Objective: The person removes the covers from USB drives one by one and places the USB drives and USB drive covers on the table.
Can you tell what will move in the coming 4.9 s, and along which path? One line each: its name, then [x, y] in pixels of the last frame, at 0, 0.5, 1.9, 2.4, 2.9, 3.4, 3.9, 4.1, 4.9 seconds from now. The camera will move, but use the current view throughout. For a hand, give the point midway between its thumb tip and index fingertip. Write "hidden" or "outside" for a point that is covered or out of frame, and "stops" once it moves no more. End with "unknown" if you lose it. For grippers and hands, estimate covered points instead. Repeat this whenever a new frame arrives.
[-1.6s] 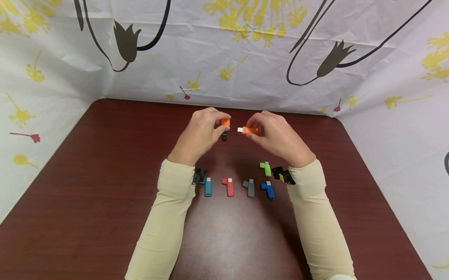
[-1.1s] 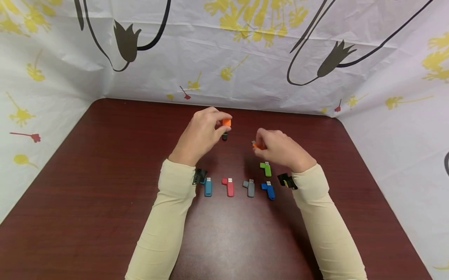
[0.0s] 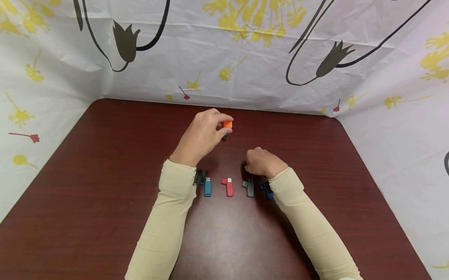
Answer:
orange USB drive cover: [228, 124] [231, 132] [249, 163] [245, 162] stops
left hand: [236, 128] [239, 136] [252, 162] [245, 145] [226, 124] [218, 118] [213, 116] stops
right hand: [255, 169] [256, 164] [269, 147] [271, 146] [261, 138] [235, 127] [221, 121] [226, 126] [231, 133]

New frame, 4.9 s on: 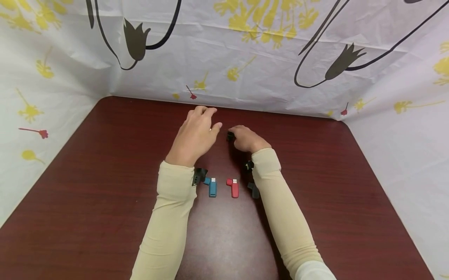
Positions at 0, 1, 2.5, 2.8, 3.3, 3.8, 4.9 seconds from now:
black USB drive: [231, 138] [231, 143] [238, 130] [239, 129] [242, 129] [242, 129] [244, 140]
black USB drive cover: [230, 133] [225, 141] [227, 130] [227, 129] [230, 128] [229, 128] [222, 125]
right hand: [237, 134] [239, 143] [243, 131] [239, 132] [243, 132] [243, 133] [250, 144]

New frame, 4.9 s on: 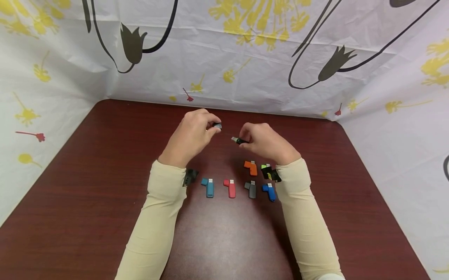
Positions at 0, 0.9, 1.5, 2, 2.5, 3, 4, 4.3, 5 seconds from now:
black USB drive: [240, 141] [234, 155] [231, 163] [233, 166] stops
black USB drive cover: [217, 125] [219, 126] [219, 126] [222, 140] [229, 157] [228, 162] stops
left hand: [224, 128] [226, 129] [227, 130] [229, 142] [232, 159] [231, 164] [230, 152] [211, 128] [200, 117]
right hand: [245, 144] [237, 168] [238, 166] [253, 138] [265, 131] [266, 133] [265, 134] [264, 132] [236, 129]

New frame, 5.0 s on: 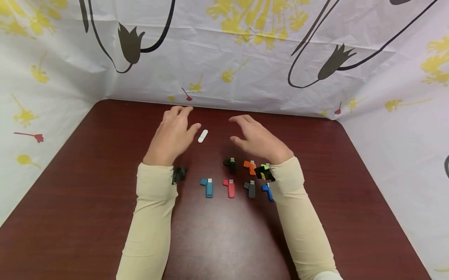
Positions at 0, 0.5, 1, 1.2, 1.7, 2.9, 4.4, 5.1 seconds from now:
white USB drive: [204, 134] [204, 134] [204, 134] [203, 135] [203, 137] [210, 144] [225, 128] [227, 127]
white USB drive cover: [201, 140] [201, 140] [201, 140] [200, 140] [201, 142] [205, 143] [212, 127] [214, 128]
left hand: [199, 116] [197, 115] [198, 115] [199, 115] [203, 116] [206, 117] [220, 129] [221, 129]
right hand: [235, 129] [211, 119] [207, 124] [207, 133] [208, 139] [215, 146] [225, 130] [227, 131]

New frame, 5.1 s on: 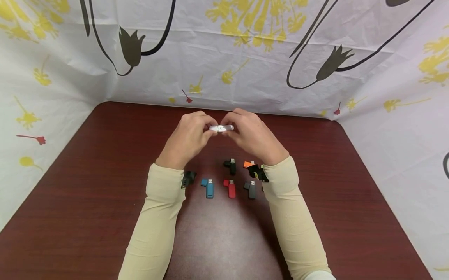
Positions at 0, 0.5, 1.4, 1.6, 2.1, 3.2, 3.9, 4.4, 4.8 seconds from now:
white USB drive cover: [214, 128] [214, 128] [216, 129] [216, 129] [216, 129] [198, 121] [199, 120] [202, 121] [203, 122]
left hand: [221, 130] [220, 130] [222, 131] [223, 131] [223, 131] [205, 124] [206, 123] [209, 124] [211, 125]
right hand: [227, 132] [228, 132] [229, 133] [229, 133] [230, 132] [234, 137] [214, 165] [214, 170] [214, 169]

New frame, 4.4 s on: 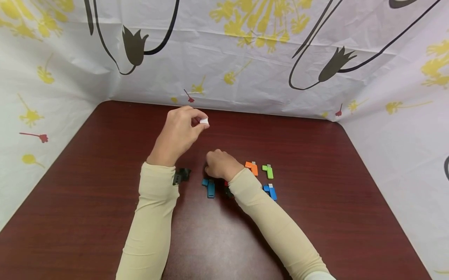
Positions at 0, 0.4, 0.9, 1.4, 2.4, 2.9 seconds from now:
white USB drive cover: [204, 121] [206, 122] [206, 124] [204, 132] [207, 159] [208, 161]
left hand: [212, 124] [214, 125] [213, 127] [209, 135] [209, 158] [210, 161]
right hand: [215, 170] [215, 169] [223, 152] [248, 132] [272, 123] [272, 124]

